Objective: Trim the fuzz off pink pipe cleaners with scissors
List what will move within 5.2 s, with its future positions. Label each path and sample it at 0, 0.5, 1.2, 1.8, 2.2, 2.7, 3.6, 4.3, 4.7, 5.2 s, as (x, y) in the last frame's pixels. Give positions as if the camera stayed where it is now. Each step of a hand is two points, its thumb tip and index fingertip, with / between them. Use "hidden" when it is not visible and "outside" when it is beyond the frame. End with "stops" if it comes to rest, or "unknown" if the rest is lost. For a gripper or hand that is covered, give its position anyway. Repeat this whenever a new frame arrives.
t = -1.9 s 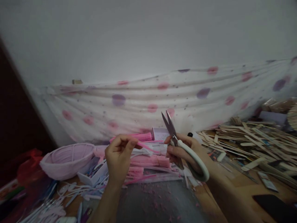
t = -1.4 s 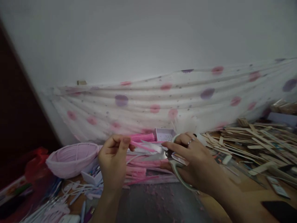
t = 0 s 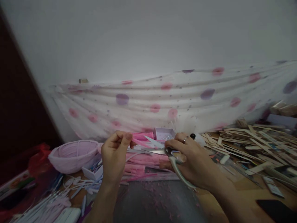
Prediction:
white-handled scissors: (168, 151) (165, 153) (166, 153) (167, 150) (168, 151) (168, 150) (168, 151) (180, 144) (174, 146) (170, 152)
left hand: (130, 133)/(130, 141) (131, 134)/(132, 142) (129, 133)/(129, 142) (126, 131)/(126, 140) (128, 131)/(127, 139) (128, 132)/(126, 140) (134, 135)/(128, 141) (131, 131)/(128, 142) (136, 133)/(136, 143) (126, 134)/(126, 140)
right hand: (162, 160)/(165, 149) (162, 159)/(165, 151) (161, 157)/(166, 152) (162, 156)/(167, 151) (164, 158)/(167, 149) (166, 154)/(167, 145) (166, 152)/(168, 148) (169, 152)/(172, 140) (165, 159)/(164, 148) (165, 160)/(164, 145)

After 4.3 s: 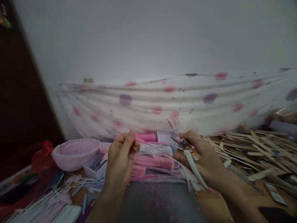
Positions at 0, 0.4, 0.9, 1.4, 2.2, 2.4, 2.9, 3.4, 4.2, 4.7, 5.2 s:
white-handled scissors: (184, 146) (178, 148) (174, 154) (174, 155) (172, 155) (173, 155) (174, 154) (175, 155) (178, 151) (174, 152) (183, 142)
pink pipe cleaner: (141, 142) (148, 143) (140, 141) (140, 143) (138, 142) (136, 142) (137, 142) (137, 143) (149, 149) (153, 151) (171, 151)
left hand: (137, 131)/(133, 142) (142, 134)/(141, 143) (132, 134)/(131, 140) (131, 135)/(129, 141) (130, 135)/(128, 141) (129, 135)/(127, 142) (128, 135)/(127, 141) (129, 135)/(128, 142) (144, 136)/(141, 146) (147, 136)/(145, 148) (176, 165)/(175, 166)
right hand: (173, 154)/(176, 142) (169, 160)/(168, 149) (169, 162)/(167, 147) (168, 162)/(169, 148) (165, 167)/(166, 148) (167, 167)/(168, 147) (167, 164)/(168, 147) (168, 164)/(170, 148) (165, 162)/(168, 153) (164, 167)/(164, 155) (169, 153)/(173, 150)

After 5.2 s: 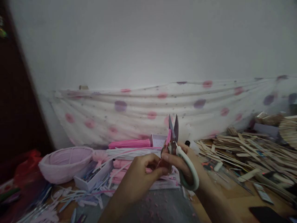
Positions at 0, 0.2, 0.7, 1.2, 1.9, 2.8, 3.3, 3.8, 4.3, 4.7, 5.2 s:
white-handled scissors: (174, 145) (186, 139) (186, 137) (190, 142) (179, 145) (167, 155) (166, 155) (166, 155) (164, 158) (163, 158) (164, 155)
pink pipe cleaner: (162, 155) (164, 152) (159, 153) (154, 147) (147, 149) (120, 141) (123, 142) (124, 139) (120, 138) (122, 139) (126, 140)
left hand: (168, 168)/(167, 169) (162, 156)/(166, 170) (156, 157)/(158, 170) (165, 155)/(167, 156) (143, 141)/(141, 142) (126, 137)/(120, 142) (128, 138)/(125, 141) (128, 138)/(125, 142) (123, 137)/(121, 141) (124, 137)/(122, 142) (129, 138)/(127, 143)
right hand: (160, 156)/(165, 153) (171, 143)/(175, 148) (173, 142)/(175, 136) (176, 141)/(181, 137) (166, 145)/(171, 146) (165, 158)/(162, 146) (166, 156)/(162, 146) (166, 156)/(163, 149) (165, 158)/(162, 153) (160, 162)/(162, 154) (161, 159)/(162, 151)

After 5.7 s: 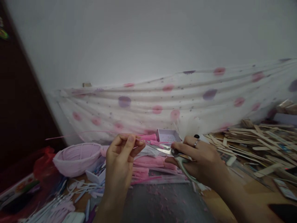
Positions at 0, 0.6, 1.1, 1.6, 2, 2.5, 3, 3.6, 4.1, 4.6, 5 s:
white-handled scissors: (174, 151) (183, 146) (178, 151) stops
left hand: (136, 135)/(133, 140) (134, 134)/(131, 136) (132, 134)/(131, 134) (131, 134)/(129, 134) (131, 134)/(129, 134) (131, 134)/(129, 134) (134, 135)/(132, 134) (134, 136)/(134, 136) stops
right hand: (171, 155)/(171, 148) (174, 155)/(177, 140) (172, 163)/(173, 149) (170, 163)/(173, 152) (172, 159)/(174, 153) (171, 158)/(173, 151) (171, 160)/(173, 150) (173, 160)/(174, 152) (172, 159)/(173, 147) stops

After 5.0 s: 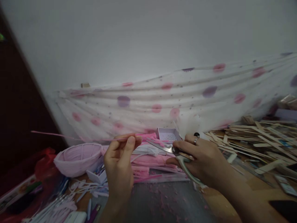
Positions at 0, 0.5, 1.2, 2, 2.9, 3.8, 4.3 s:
white-handled scissors: (175, 151) (183, 147) (177, 151) (177, 150) (185, 146) (178, 152) (179, 154)
pink pipe cleaner: (133, 138) (136, 137) (139, 141) (137, 140) (139, 140) (130, 138) (130, 139)
left hand: (133, 137)/(132, 137) (136, 136)/(135, 138) (141, 139)/(141, 140) (138, 138)/(136, 140) (138, 136)/(137, 141) (131, 136)/(130, 140) (131, 136)/(131, 139)
right hand: (169, 156)/(172, 148) (174, 160)/(176, 139) (172, 155)/(172, 142) (172, 155)/(175, 145) (173, 154)/(177, 139) (171, 164)/(168, 140) (173, 166)/(170, 141)

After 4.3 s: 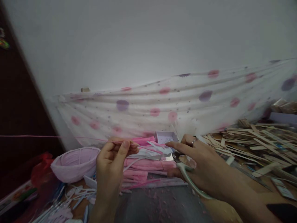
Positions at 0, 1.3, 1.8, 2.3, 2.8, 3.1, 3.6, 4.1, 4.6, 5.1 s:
white-handled scissors: (176, 157) (174, 158) (176, 156) (181, 150) (177, 148) (179, 143) (180, 145) (171, 153) (172, 156) (172, 156)
pink pipe cleaner: (128, 142) (128, 143) (129, 142) (130, 140) (143, 145) (146, 146) (150, 148) (138, 144) stops
left hand: (129, 139)/(129, 142) (129, 141)/(130, 144) (131, 139)/(130, 143) (131, 138)/(131, 141) (143, 141)/(144, 147) (146, 142)/(146, 147) (155, 145)/(155, 149) (142, 142)/(142, 144) (141, 142)/(141, 146) (141, 142)/(140, 147)
right hand: (170, 169)/(167, 145) (168, 172)/(168, 155) (169, 168)/(171, 153) (173, 166)/(174, 143) (165, 159)/(167, 154) (167, 152)/(169, 147) (169, 152)/(171, 147) (164, 165)/(165, 148) (166, 164)/(166, 150) (166, 165)/(168, 153)

